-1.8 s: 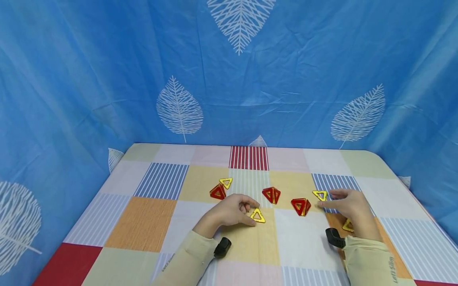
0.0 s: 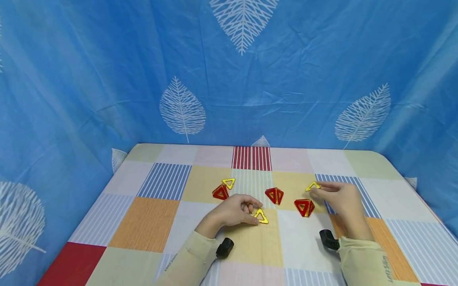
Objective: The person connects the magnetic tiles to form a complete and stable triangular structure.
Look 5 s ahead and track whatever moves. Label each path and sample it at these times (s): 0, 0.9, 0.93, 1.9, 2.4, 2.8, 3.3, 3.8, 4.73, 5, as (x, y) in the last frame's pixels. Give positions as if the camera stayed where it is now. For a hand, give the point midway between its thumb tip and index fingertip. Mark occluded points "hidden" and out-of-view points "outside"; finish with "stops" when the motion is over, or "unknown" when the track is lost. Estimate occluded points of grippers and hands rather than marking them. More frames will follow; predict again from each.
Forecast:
yellow and red triangular magnetic tile: (313, 187) (273, 212) (272, 212) (266, 214) stops
yellow and red triangular magnetic tile: (229, 184) (229, 184) (229, 184) (229, 184) (229, 184) (229, 184) (229, 184) (229, 183) (239, 175) (248, 182)
left hand: (263, 217) (261, 218) (261, 218) (261, 219) (262, 214) (236, 175) (224, 178) (227, 181) (239, 174) (248, 183)
right hand: (316, 187) (275, 213) (274, 214) (267, 220) stops

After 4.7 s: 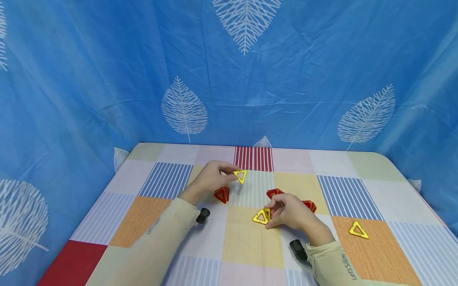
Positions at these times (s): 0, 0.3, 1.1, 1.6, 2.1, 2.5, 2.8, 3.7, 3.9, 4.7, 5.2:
yellow and red triangular magnetic tile: (240, 176) (249, 183) (261, 213) (259, 213) (260, 212) (259, 212) (258, 214) (260, 220) stops
left hand: (240, 175) (250, 184) (261, 212) (266, 214) (265, 214) (266, 214) (265, 217) (264, 220) stops
right hand: (268, 221) (268, 221) (267, 220) (268, 221) (268, 221) (267, 221) (270, 216) (282, 209) (301, 206) (364, 234) (365, 239)

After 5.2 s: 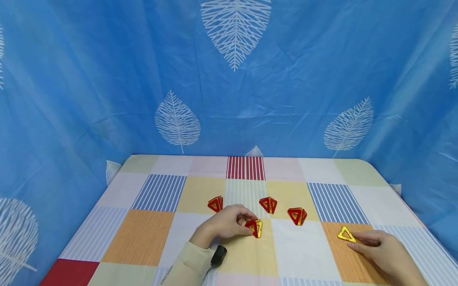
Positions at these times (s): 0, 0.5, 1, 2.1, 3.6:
yellow and red triangular magnetic tile: (346, 234) (345, 232) (337, 226) (269, 230) (259, 225)
right hand: (352, 241) (352, 236) (343, 227) (270, 229) (257, 228)

